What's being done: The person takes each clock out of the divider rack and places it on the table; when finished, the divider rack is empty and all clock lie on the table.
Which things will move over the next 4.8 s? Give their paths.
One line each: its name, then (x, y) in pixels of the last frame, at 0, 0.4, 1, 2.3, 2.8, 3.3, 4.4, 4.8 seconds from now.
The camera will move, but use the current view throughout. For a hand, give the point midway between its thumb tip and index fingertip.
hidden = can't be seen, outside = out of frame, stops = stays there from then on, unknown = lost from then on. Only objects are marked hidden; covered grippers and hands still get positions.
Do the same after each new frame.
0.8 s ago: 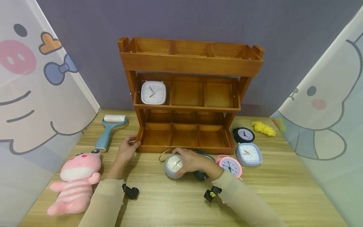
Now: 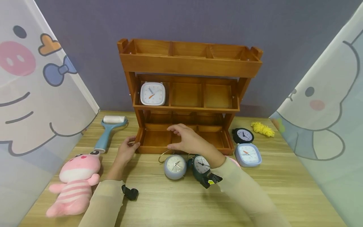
white square alarm clock: (153, 94) (153, 94) (151, 93) (150, 92) (151, 90) (152, 93) (167, 137) (158, 151)
right hand: (166, 140) (154, 104) (147, 95) (146, 91) (148, 89) (150, 93) (164, 140) (155, 152)

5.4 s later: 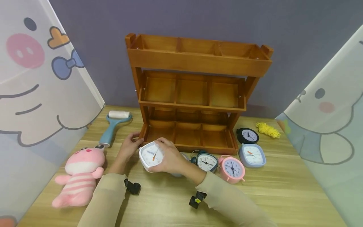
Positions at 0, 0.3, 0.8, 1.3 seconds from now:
white square alarm clock: (151, 156) (149, 158) (146, 161) (146, 161)
right hand: (148, 158) (144, 161) (143, 163) (142, 166)

